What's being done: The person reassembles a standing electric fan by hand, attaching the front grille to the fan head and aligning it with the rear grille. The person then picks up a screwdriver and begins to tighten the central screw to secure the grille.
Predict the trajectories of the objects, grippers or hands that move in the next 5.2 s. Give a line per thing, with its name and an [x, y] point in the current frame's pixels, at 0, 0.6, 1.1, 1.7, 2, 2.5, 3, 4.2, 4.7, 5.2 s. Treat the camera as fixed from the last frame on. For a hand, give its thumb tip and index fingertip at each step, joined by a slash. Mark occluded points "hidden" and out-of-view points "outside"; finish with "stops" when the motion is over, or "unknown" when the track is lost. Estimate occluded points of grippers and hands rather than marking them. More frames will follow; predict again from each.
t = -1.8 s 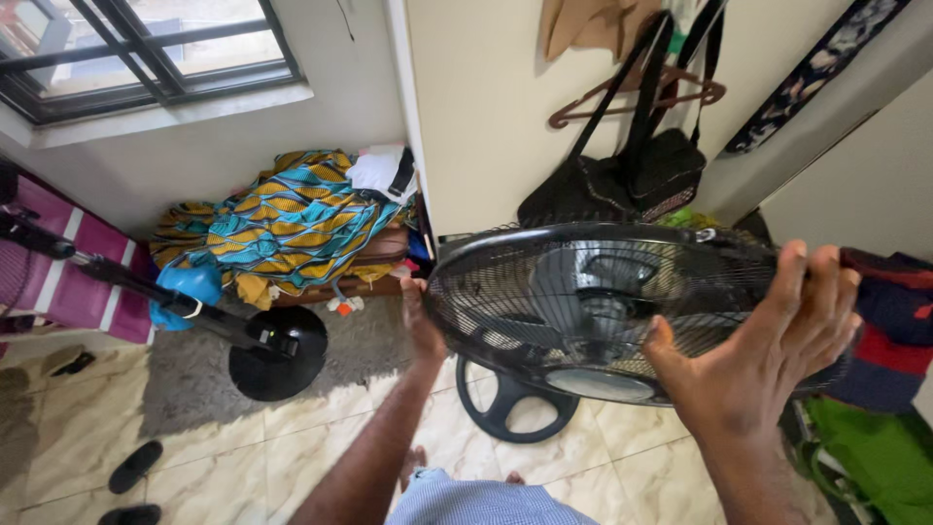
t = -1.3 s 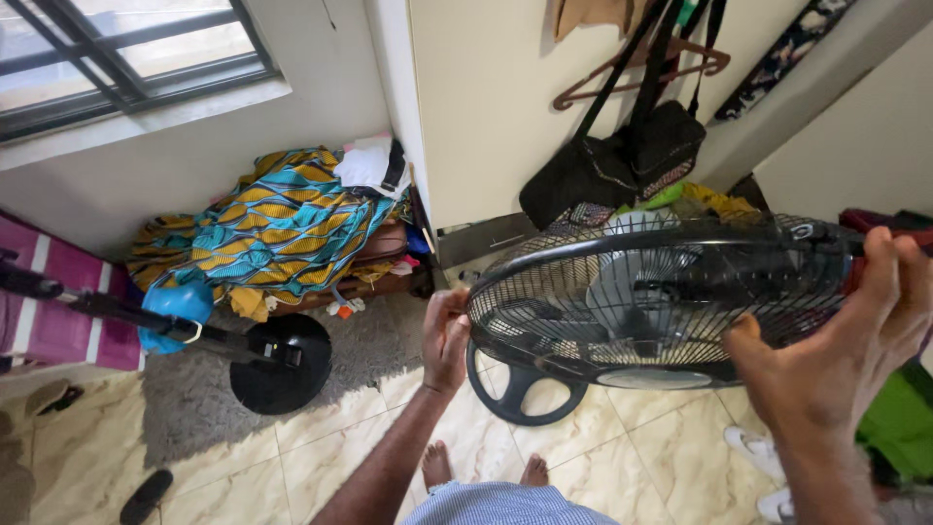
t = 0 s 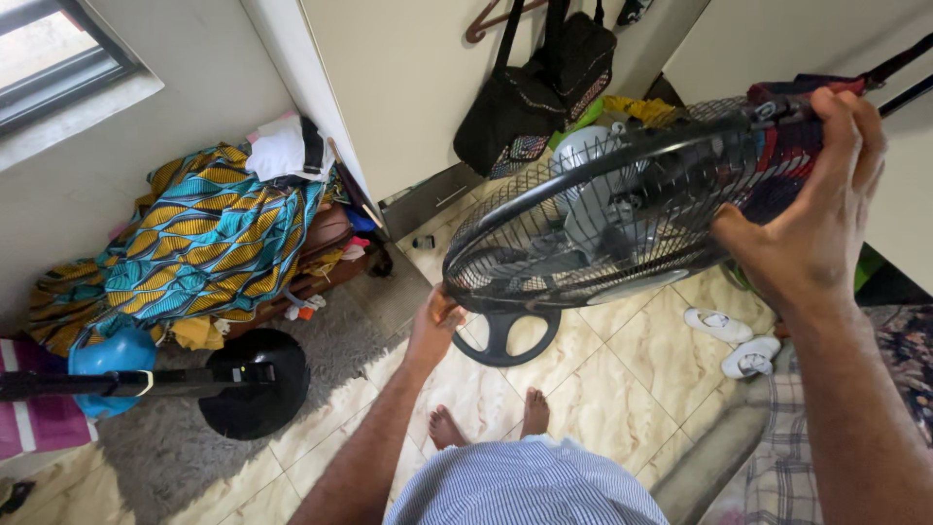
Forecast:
black wire front fan grille: [630, 251] [635, 253] [636, 255] [591, 273] [589, 294] [593, 348] [559, 341] [641, 379] [700, 379] [687, 396]
black standing fan with grey blades: [620, 197] [617, 199] [622, 195] [589, 214] [588, 218] [588, 218] [585, 225] [606, 239] [612, 251] [616, 240]
left hand: [464, 313]/[461, 287] [464, 314]/[470, 282] [468, 313]/[462, 295] [427, 320]/[449, 310] [422, 337]/[445, 337] [442, 359]/[442, 340] [426, 312]/[407, 294] [470, 255]/[454, 234] [698, 375]/[661, 364] [706, 288]/[634, 208]
right hand: [727, 201]/[820, 114] [729, 210]/[828, 107] [740, 205]/[827, 105] [642, 238]/[735, 168] [657, 271]/[746, 189] [722, 312]/[737, 302] [683, 331]/[675, 316] [637, 396]/[652, 365] [741, 383]/[766, 351] [825, 173]/[868, 148]

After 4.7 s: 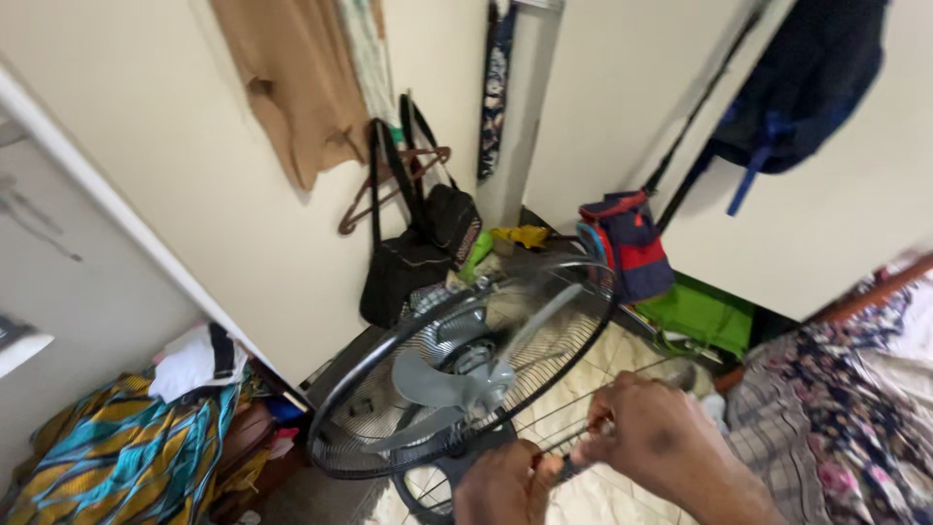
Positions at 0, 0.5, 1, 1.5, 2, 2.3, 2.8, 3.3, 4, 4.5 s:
black wire front fan grille: [561, 459] [512, 480] [507, 417] [518, 411] [532, 386] [531, 396] [526, 402] [519, 401] [512, 460] [481, 467]
black standing fan with grey blades: [469, 362] [473, 351] [486, 342] [487, 338] [497, 333] [495, 332] [483, 340] [481, 337] [523, 352] [522, 359]
left hand: [560, 456]/[538, 454] [507, 381]/[430, 333] [482, 303]/[445, 262] [477, 292]/[448, 264] [485, 287]/[464, 260] [483, 287]/[454, 257] [489, 297]/[446, 266] [484, 295]/[447, 266] [431, 350]/[402, 339] [421, 372]/[400, 367]
right hand: [581, 453]/[598, 418] [578, 272]/[593, 251] [573, 263]/[599, 247] [572, 257]/[594, 245] [599, 258]/[606, 248] [599, 255]/[619, 246] [611, 278]/[630, 285] [606, 278]/[629, 285] [588, 293]/[576, 244] [521, 314]/[524, 285]

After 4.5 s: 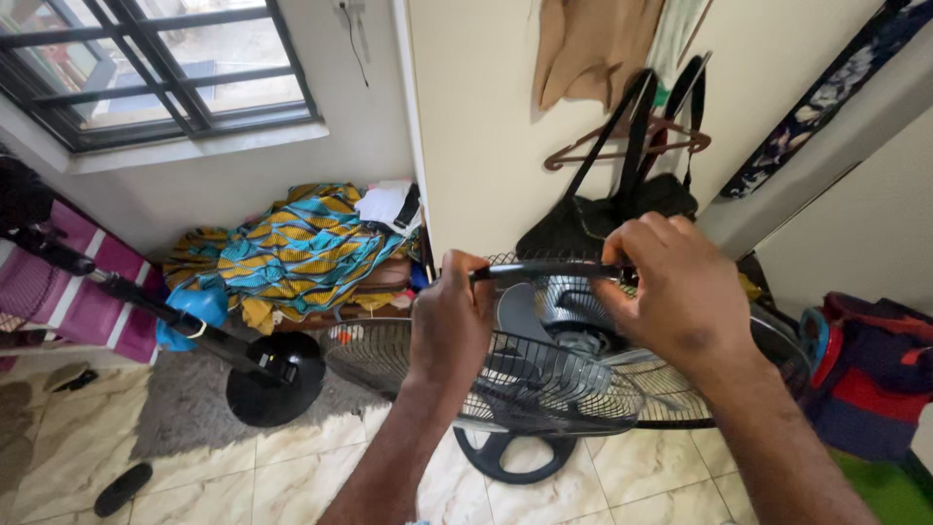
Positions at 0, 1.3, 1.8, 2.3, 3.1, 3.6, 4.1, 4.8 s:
black wire front fan grille: [484, 382] [402, 381] [422, 388] [475, 458] [594, 445] [571, 408] [555, 388] [553, 390]
black standing fan with grey blades: [580, 335] [582, 333] [591, 324] [580, 314] stops
left hand: [486, 281]/[473, 265] [422, 301]/[409, 304] [421, 314]/[382, 280] [499, 355]/[472, 328] [434, 322]/[418, 372] [419, 358]/[425, 356] [447, 364]/[472, 360] [446, 367]/[471, 359]
right hand: [598, 287]/[617, 260] [605, 272]/[622, 244] [624, 267]/[652, 234] [512, 466]/[543, 433] [694, 452]/[716, 403] [668, 450]/[736, 428] [638, 421]/[711, 409] [638, 424]/[706, 415]

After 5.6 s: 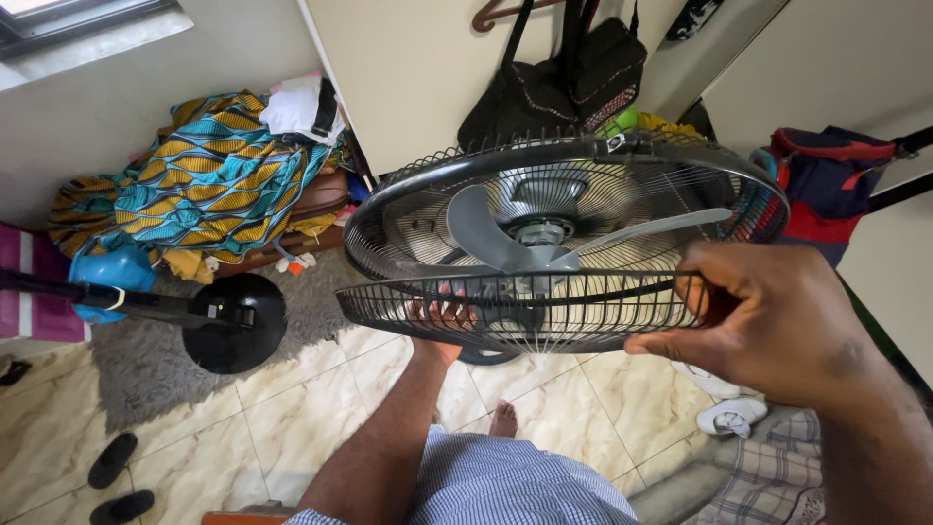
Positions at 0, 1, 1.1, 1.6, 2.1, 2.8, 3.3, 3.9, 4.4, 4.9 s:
black wire front fan grille: [528, 312] [536, 290] [537, 285] [536, 290] [525, 290] [534, 291] [521, 286] [481, 276] [478, 276] [490, 264]
black standing fan with grey blades: [542, 230] [555, 235] [557, 228] [572, 237] [593, 234] [595, 238] [538, 239] [515, 237] [511, 238] [521, 231]
left hand: [410, 304]/[439, 288] [418, 287]/[439, 274] [417, 287]/[438, 274] [415, 288]/[442, 269] [412, 288]/[436, 262] [415, 285]/[441, 259] [408, 296]/[435, 270] [400, 285]/[438, 263] [393, 291]/[427, 267] [411, 263]/[445, 242]
right hand: [638, 352]/[715, 318] [641, 302]/[727, 225] [641, 297]/[733, 230] [649, 280]/[746, 221] [653, 274]/[776, 131] [655, 269]/[717, 159] [721, 275]/[792, 175] [732, 295]/[717, 212] [705, 296]/[715, 217] [734, 315]/[729, 202]

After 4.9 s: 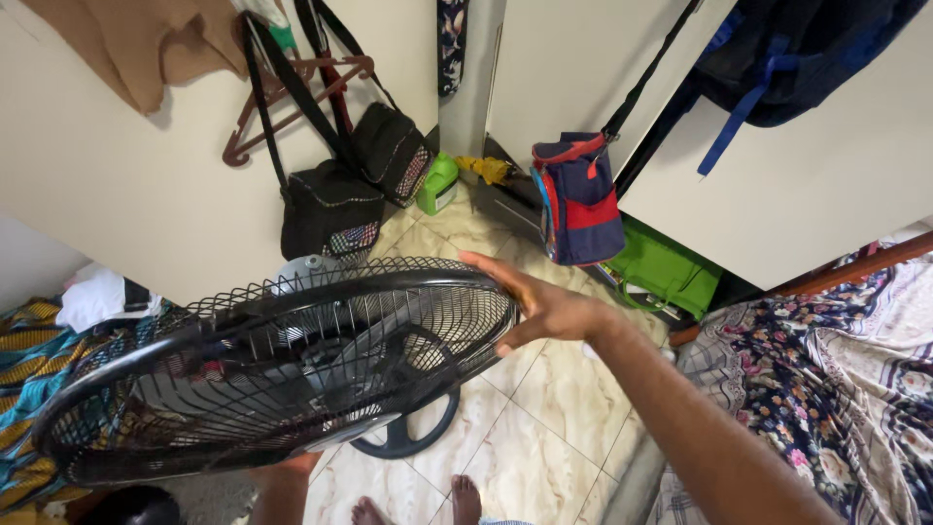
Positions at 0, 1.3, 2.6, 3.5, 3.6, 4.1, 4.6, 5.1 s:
black wire front fan grille: [292, 394] [251, 392] [296, 405] [347, 394] [348, 398] [361, 405] [348, 410] [365, 400]
black standing fan with grey blades: [321, 343] [290, 337] [317, 351] [328, 344] [326, 348] [327, 363] [319, 366] [340, 359]
left hand: [235, 416]/[272, 374] [212, 407]/[255, 369] [229, 416]/[271, 386] [245, 437]/[273, 408] [237, 436]/[269, 410] [249, 449]/[278, 414] [259, 444]/[293, 403] [259, 456]/[294, 439]
right hand: [497, 360]/[465, 255] [475, 374]/[464, 274] [508, 383]/[466, 300] [490, 373]/[489, 261] [480, 371]/[478, 255] [405, 391]/[391, 264] [330, 423]/[295, 277] [335, 418]/[301, 293]

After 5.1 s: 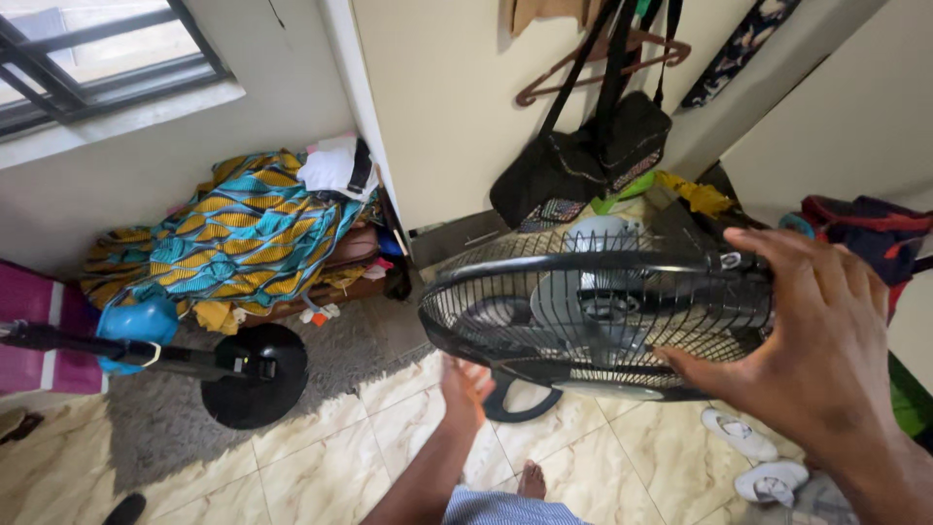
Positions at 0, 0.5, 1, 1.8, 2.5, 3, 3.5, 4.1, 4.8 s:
black wire front fan grille: [609, 347] [613, 358] [615, 373] [559, 429] [392, 435] [433, 478] [497, 471] [694, 470] [670, 454]
black standing fan with grey blades: [609, 302] [611, 307] [611, 312] [629, 294] [667, 353] [667, 353] [667, 353] [643, 294] [580, 268]
left hand: [446, 348]/[468, 348] [430, 326]/[428, 303] [458, 314]/[446, 303] [515, 375]/[484, 359] [388, 401]/[323, 401] [399, 409]/[389, 444] [323, 405]/[324, 427] [457, 307]/[446, 303] [501, 314]/[495, 314]
right hand: [677, 354]/[744, 235] [695, 354]/[755, 243] [708, 326]/[750, 268] [657, 302]/[727, 250] [434, 502]/[432, 472] [457, 474]/[452, 450] [652, 499]/[650, 463] [727, 493]/[747, 466] [744, 490]/[771, 469]

